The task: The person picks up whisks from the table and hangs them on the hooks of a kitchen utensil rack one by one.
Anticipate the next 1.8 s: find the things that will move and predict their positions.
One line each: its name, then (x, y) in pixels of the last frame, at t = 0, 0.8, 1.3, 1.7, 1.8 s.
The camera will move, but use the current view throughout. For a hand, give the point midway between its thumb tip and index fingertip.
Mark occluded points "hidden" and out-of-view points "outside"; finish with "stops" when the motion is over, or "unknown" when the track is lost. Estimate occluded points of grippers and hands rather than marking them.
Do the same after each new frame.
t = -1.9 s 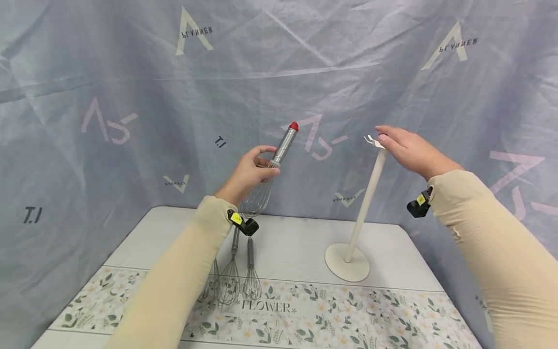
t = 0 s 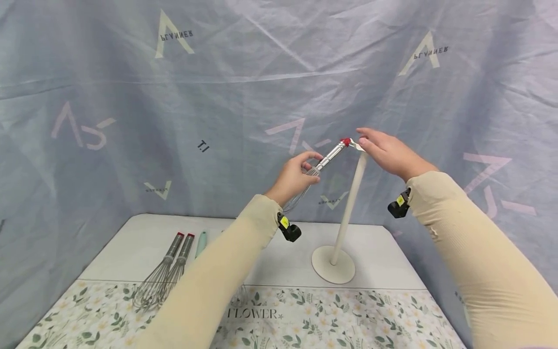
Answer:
steel whisk with red cap: (313, 174) (329, 183) (337, 182) (341, 184) (341, 184)
left hand: (323, 169) (334, 182) (335, 198) (338, 204) (337, 204)

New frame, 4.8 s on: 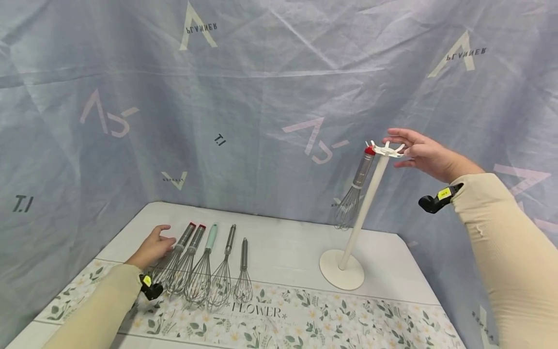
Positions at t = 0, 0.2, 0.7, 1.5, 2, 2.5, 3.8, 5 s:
steel whisk with red cap: (175, 254) (175, 254) (175, 254) (177, 251) (176, 251) (176, 251) (176, 249) (209, 207)
left hand: (170, 233) (173, 234) (175, 235) (181, 242) (181, 242) (181, 243) (180, 241) (215, 197)

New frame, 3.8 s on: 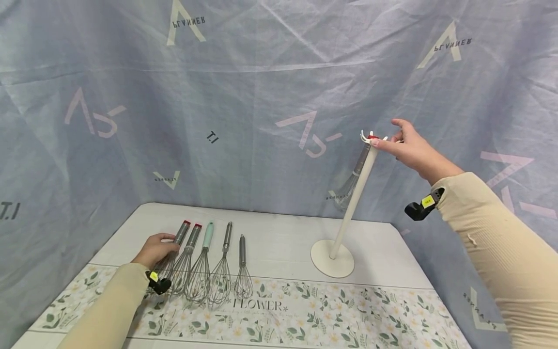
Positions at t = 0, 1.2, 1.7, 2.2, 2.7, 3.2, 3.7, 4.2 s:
steel whisk with red cap: (172, 251) (205, 207) (219, 196) (238, 184) (249, 180) (269, 172) (293, 165) (312, 163)
left hand: (176, 243) (210, 196) (226, 184) (243, 173) (255, 166) (274, 158) (298, 153) (318, 151)

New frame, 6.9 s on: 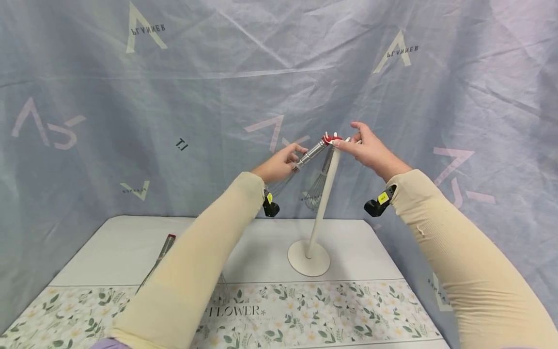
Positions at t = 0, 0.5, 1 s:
steel whisk with red cap: (294, 169) (308, 176) (317, 177)
left hand: (301, 157) (308, 168) (313, 175)

